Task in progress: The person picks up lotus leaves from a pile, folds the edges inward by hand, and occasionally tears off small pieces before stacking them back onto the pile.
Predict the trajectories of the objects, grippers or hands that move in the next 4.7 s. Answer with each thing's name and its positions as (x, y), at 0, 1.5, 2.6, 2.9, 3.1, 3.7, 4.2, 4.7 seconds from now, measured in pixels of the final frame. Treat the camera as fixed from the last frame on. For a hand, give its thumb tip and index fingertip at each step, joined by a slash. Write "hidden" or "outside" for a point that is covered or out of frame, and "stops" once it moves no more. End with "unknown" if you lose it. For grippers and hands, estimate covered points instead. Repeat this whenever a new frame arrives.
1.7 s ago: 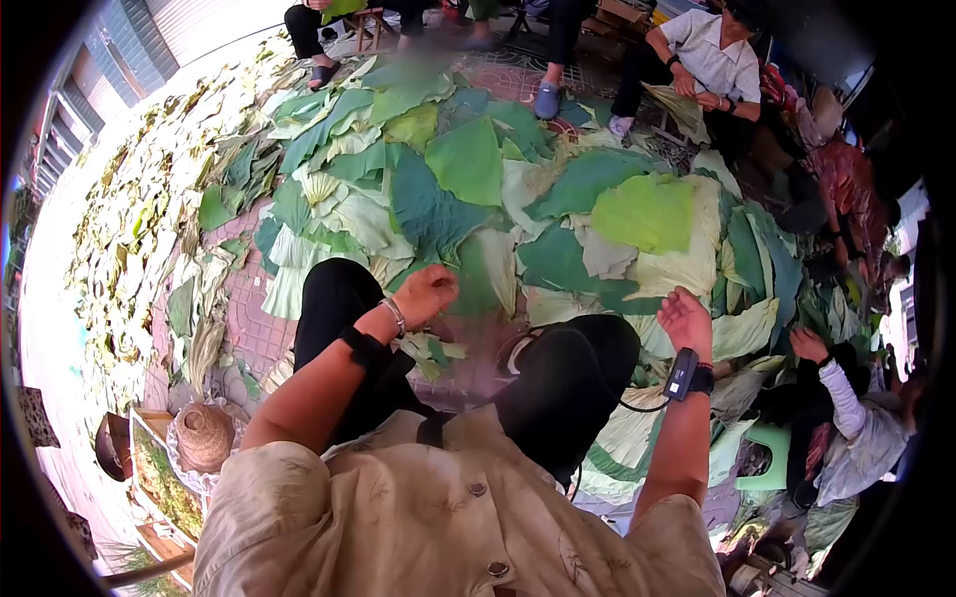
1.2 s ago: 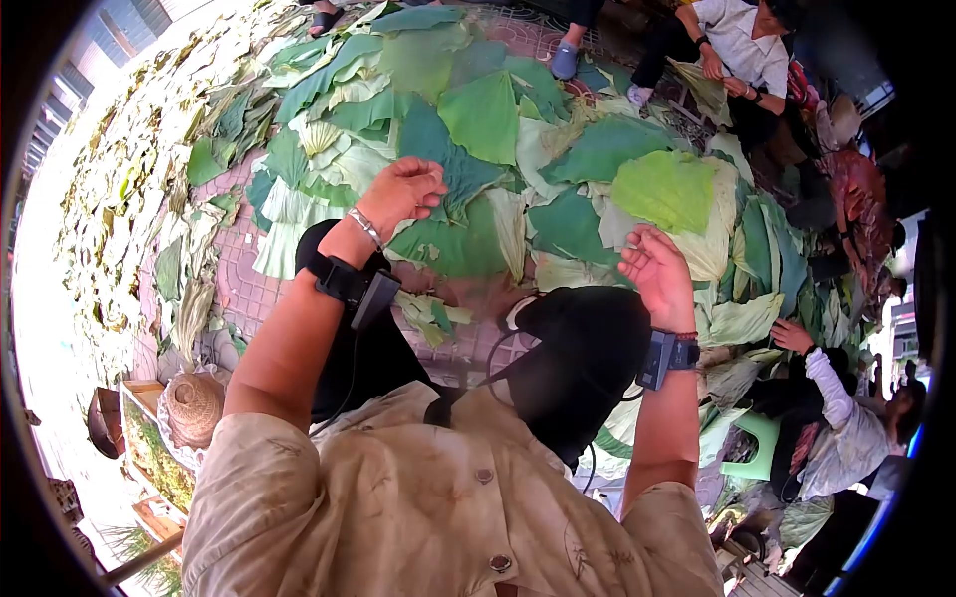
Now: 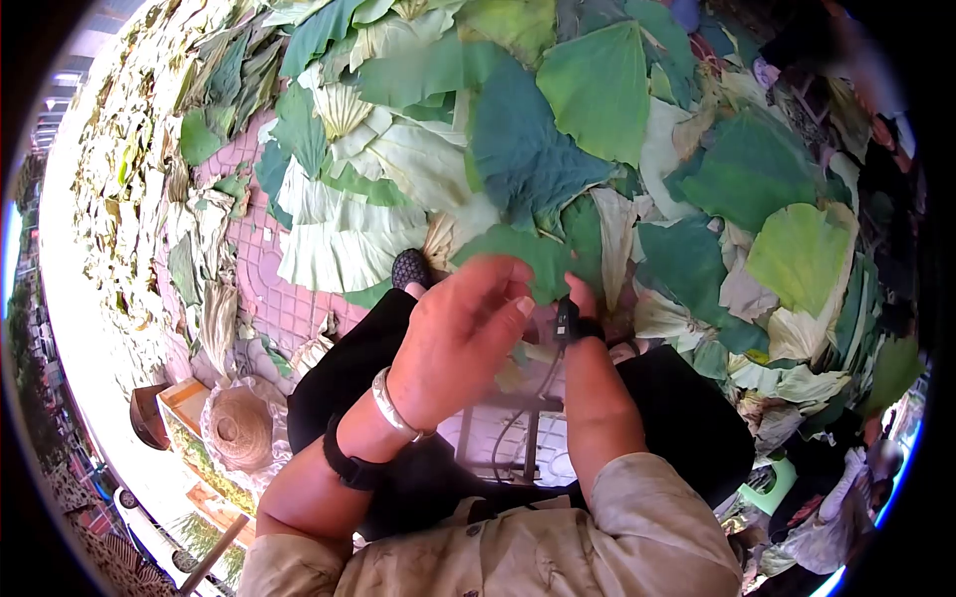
large green lotus leaf: (523, 257) (667, 313) (606, 399) (797, 343) (801, 407) (574, 467) (611, 478) (681, 447)
pale-backed fan-shaped lotus leaf: hidden (609, 200) (347, 143) (442, 276) (443, 239) (549, 340) (594, 386) (634, 381)
left hand: (524, 310)/(521, 283) (613, 381)/(593, 277) (416, 248)/(488, 223) (393, 255)/(457, 222) (385, 286)/(476, 263) (454, 295)/(522, 289) (525, 383)/(440, 303) (602, 442)/(615, 381)
right hand: (566, 272)/(563, 274) (677, 316)/(678, 268) (732, 391)/(723, 349) (813, 437)/(826, 402) (792, 432)/(802, 415) (697, 400)/(665, 365) (702, 419)/(706, 380) (674, 429)/(680, 395)

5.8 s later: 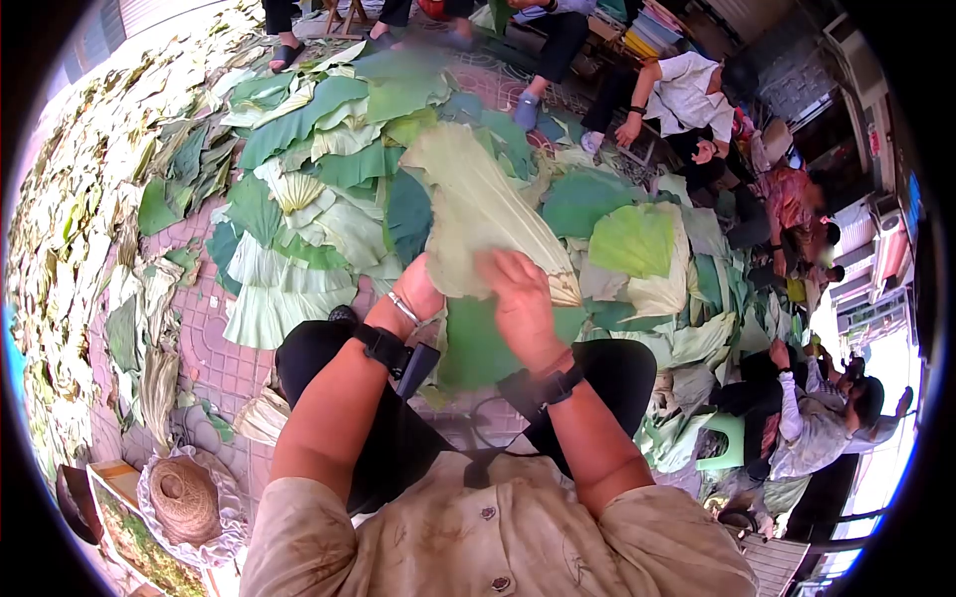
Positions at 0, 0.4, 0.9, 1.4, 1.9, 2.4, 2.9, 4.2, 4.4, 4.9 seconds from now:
large green lotus leaf: (485, 224) (485, 214) (540, 248) (551, 257) (582, 276) hidden hidden hidden hidden hidden
pale-backed fan-shaped lotus leaf: (481, 340) (463, 331) (479, 316) (464, 191) (487, 253) (530, 276) (662, 266) (679, 280) stops
left hand: (468, 271)/(479, 254) (456, 241)/(463, 242) (439, 223)/(449, 233) (460, 236)/(458, 214) (514, 316)/(520, 281) (484, 287)/(481, 251) (479, 305)/(479, 278) (475, 331)/(471, 313) (472, 340)/(467, 324) (472, 336)/(469, 308)
right hand: (502, 286)/(487, 260) (509, 306)/(495, 267) (575, 290)/(581, 273) (560, 292)/(563, 281) (529, 279)/(520, 285) (594, 296)/(591, 289) (715, 295)/(714, 290) (536, 270)/(533, 269) (505, 307)/(503, 306) (489, 317)/(495, 309)

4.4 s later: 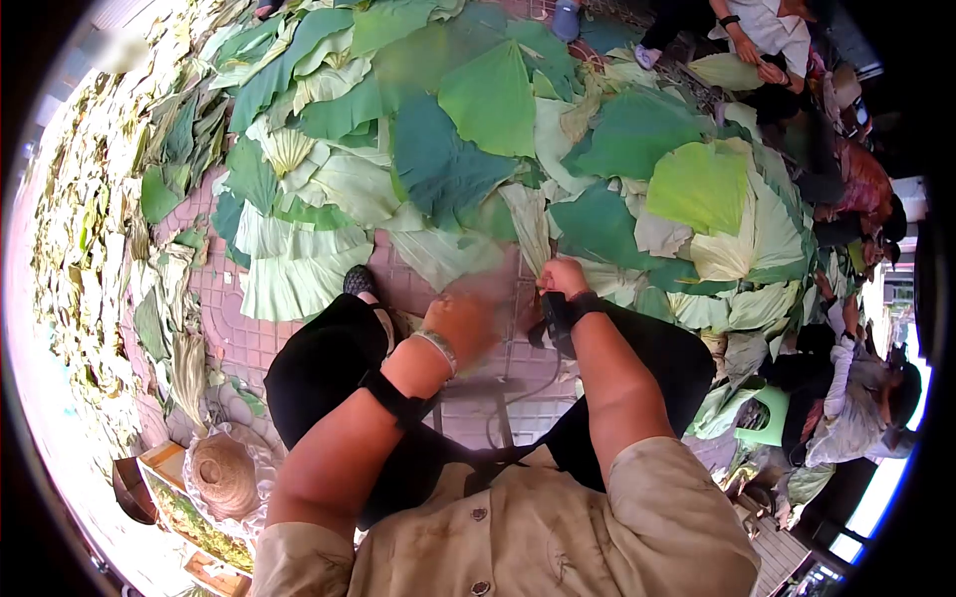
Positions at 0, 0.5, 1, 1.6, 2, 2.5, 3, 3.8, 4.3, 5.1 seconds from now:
small green lotus leaf: (527, 224) (527, 224) (532, 203) (515, 217) (492, 231) (694, 259) (788, 281) stops
bunch of brown-tipped lotus leaves: hidden hidden hidden hidden (677, 416) (677, 416) (677, 416) (677, 416) (683, 391) (666, 399)
left hand: (490, 337)/(487, 313) (487, 340)/(485, 301) (502, 281)/(485, 255) (497, 261)/(492, 234) (479, 265)/(476, 241) (467, 251)/(464, 240) (476, 267)/(475, 255) (461, 291)/(454, 287) (474, 299)/(466, 297) (500, 301)/(492, 303)
right hand: (543, 266)/(542, 263) (527, 269)/(535, 259) (552, 212)/(551, 190) (557, 262)/(538, 248) (569, 276)/(552, 273) (711, 250)/(709, 248) (700, 381)/(706, 377) (612, 421)/(613, 419) (672, 405)/(682, 398) (676, 397)/(675, 396)

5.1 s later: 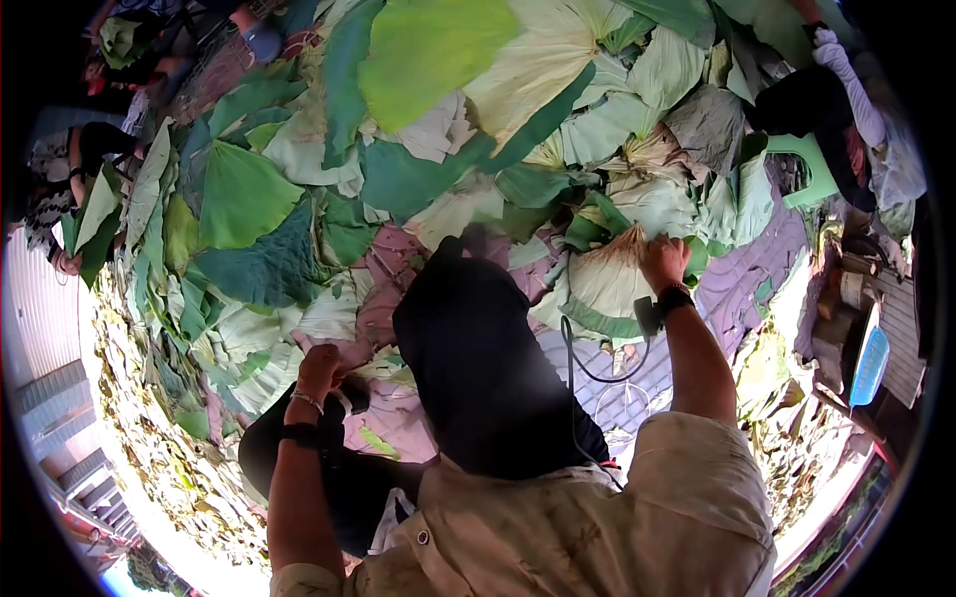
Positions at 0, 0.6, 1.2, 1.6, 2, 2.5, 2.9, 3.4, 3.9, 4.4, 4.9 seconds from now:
bunch of brown-tipped lotus leaves: (612, 279) (592, 266) (600, 276) (590, 273) (588, 267) (595, 277) (593, 283) (619, 242) (532, 70) outside hidden
right hand: (647, 251)/(647, 249) (614, 211)/(604, 188) (623, 237)/(614, 207) (611, 215)/(604, 187) (614, 230)/(598, 195) (621, 243)/(604, 214) (622, 256)/(618, 230) (641, 298)/(639, 275) (683, 58)/(683, 56) (645, 108)/(653, 105) (599, 303)/(606, 303)

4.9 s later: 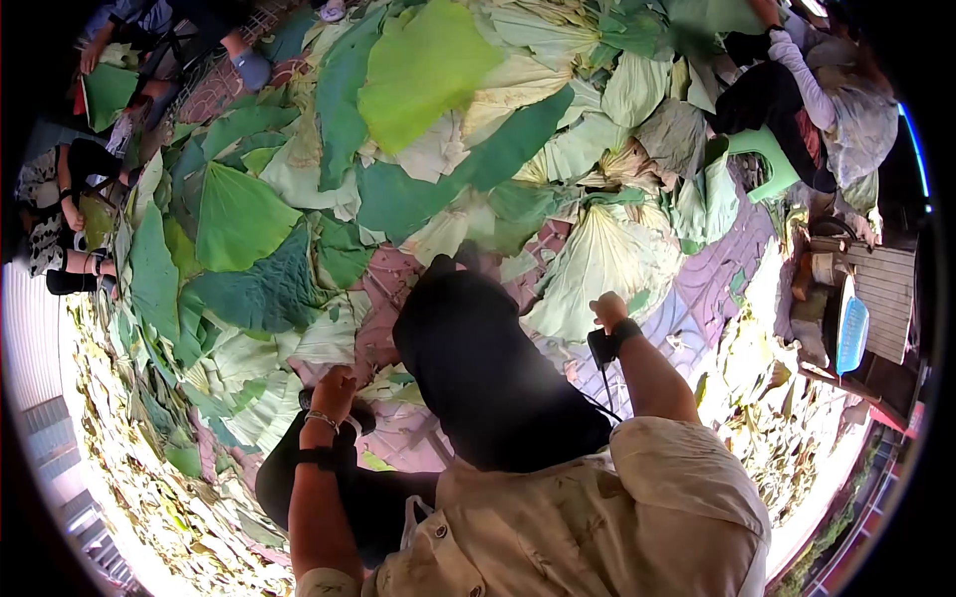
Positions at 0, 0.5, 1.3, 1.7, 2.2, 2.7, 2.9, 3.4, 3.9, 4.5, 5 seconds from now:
large pale dried lotus leaf: (605, 269) (605, 253) (605, 274) (640, 142) (551, 114) (551, 114) (551, 114) (551, 114) (551, 114) hidden hidden
crumpled bunch of lotus leaves: hidden hidden (633, 228) (633, 228) (633, 228) (619, 216) (624, 212) (626, 218) (606, 12) hidden hidden
left hand: (354, 379)/(349, 374) (359, 372)/(356, 370) (363, 370)/(360, 367) (360, 367)/(357, 363) (361, 370)/(358, 368) (357, 373)/(355, 374) (356, 374)/(353, 371) (358, 370)/(357, 368) (345, 374)/(343, 369) (274, 400)/(267, 383) (286, 425)/(280, 409)
right hand: (588, 305)/(595, 306) (574, 249)/(608, 249) (637, 257)/(639, 256) (671, 76)/(668, 71) (634, 244)/(650, 241) (609, 209)/(639, 208) (630, 217)/(638, 212) (648, 224)/(650, 215) (588, 35)/(587, 21) (280, 217)/(288, 197) (267, 322)/(273, 310)

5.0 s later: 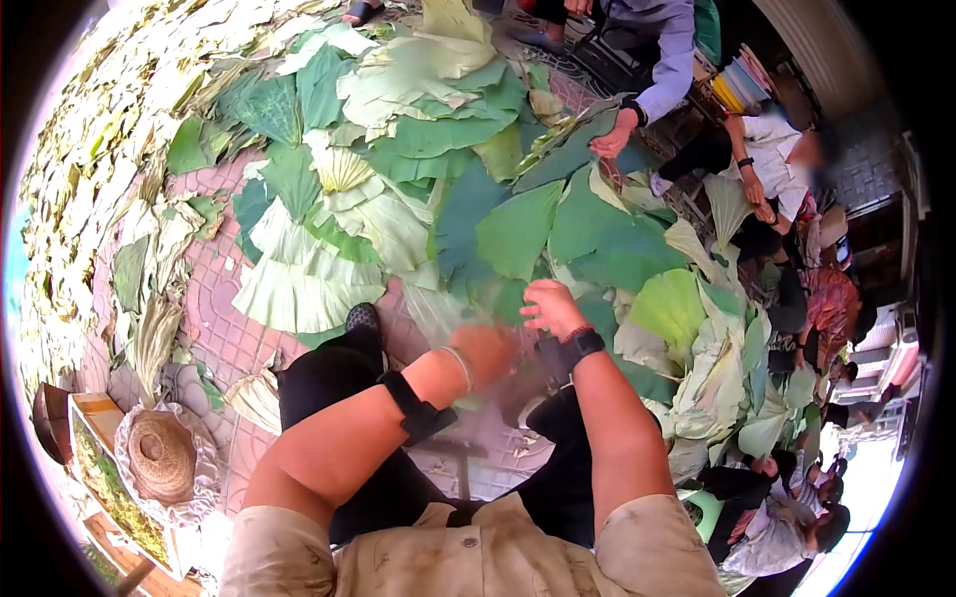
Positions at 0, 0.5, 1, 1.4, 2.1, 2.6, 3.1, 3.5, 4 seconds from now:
small folding stool: (466, 470) (466, 470) (452, 468) (451, 509) (449, 459) (487, 425) hidden hidden hidden
left hand: (506, 370)/(504, 353) (475, 334)/(469, 316) (465, 334)/(466, 317) (478, 320)/(475, 294) (509, 295)/(501, 280) (518, 292)/(506, 277) (535, 301)/(524, 284) (493, 270)/(486, 258) (488, 284)/(491, 268)
right hand: (527, 291)/(526, 287) (467, 324)/(467, 318) (469, 481)/(472, 481) (462, 501)/(461, 503) (474, 454)/(478, 454) (498, 320)/(499, 317) (564, 289)/(562, 280) (507, 289)/(505, 286) (432, 322)/(439, 325)

